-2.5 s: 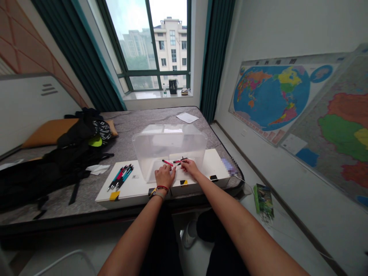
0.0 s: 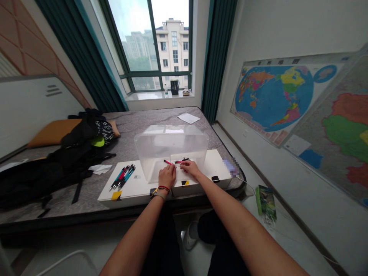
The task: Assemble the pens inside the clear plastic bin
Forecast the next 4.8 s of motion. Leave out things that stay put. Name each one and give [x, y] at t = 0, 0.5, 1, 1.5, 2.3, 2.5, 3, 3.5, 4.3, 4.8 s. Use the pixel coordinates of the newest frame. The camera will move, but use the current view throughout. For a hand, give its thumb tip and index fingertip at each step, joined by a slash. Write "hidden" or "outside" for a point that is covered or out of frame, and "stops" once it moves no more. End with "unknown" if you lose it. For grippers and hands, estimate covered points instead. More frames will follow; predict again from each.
right hand: [180, 166]/[180, 165] [183, 161]/[184, 162] [184, 162]/[187, 157] [183, 163]/[184, 163] [181, 162]/[181, 163] [182, 162]/[182, 163] [181, 163]/[181, 159] [182, 162]/[183, 161] [182, 163]/[181, 163] [178, 168]/[178, 168]

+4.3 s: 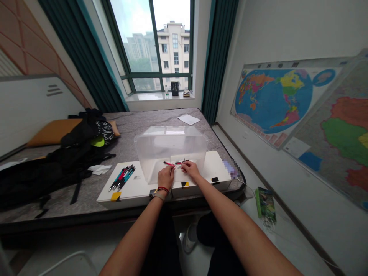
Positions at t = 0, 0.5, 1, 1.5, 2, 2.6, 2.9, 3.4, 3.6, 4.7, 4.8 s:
left hand: [174, 169]/[174, 168] [177, 171]/[177, 170] [177, 171]/[176, 170] [175, 170]/[175, 169] [175, 170]/[175, 170] [175, 170]/[175, 169] [175, 170]/[174, 172] [174, 169]/[173, 165] [173, 170]/[174, 168] [132, 175]/[132, 176] [132, 175]/[131, 176]

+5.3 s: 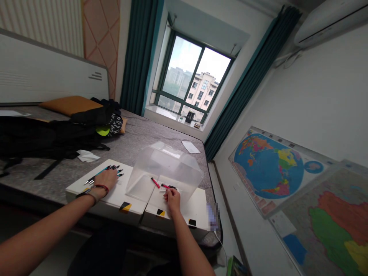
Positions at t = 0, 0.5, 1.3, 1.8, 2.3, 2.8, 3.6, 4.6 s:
teal pen with black grip: hidden hidden [151, 189] [162, 191] [161, 190] [161, 189] [161, 189] [161, 192]
left hand: [117, 176]/[115, 177] [118, 177]/[116, 178] [147, 191]/[153, 186] [158, 194]/[163, 192] [157, 193]/[159, 190] [155, 193]/[160, 191] [155, 192]/[160, 188] [160, 194]/[160, 189]

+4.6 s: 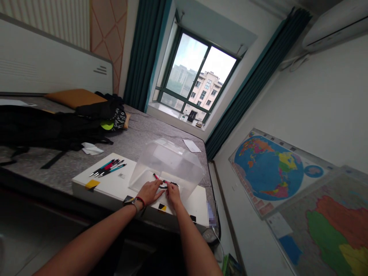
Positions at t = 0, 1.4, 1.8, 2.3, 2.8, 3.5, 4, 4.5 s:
teal pen with black grip: [163, 187] [165, 187] [165, 186] [164, 187] [163, 184] [165, 186] [161, 177] [160, 177]
left hand: [163, 190]/[163, 184] [162, 188]/[161, 189] [161, 189]/[163, 185] [162, 187]/[161, 186] [162, 186]/[161, 185] [160, 189]/[164, 184] [162, 190]/[165, 178] [158, 189]/[164, 177]
right hand: [169, 182]/[166, 192] [171, 182]/[168, 190] [171, 182]/[168, 190] [172, 182]/[169, 188] [170, 183]/[171, 184] [173, 181]/[170, 187] [173, 181]/[169, 187] [166, 184]/[164, 189]

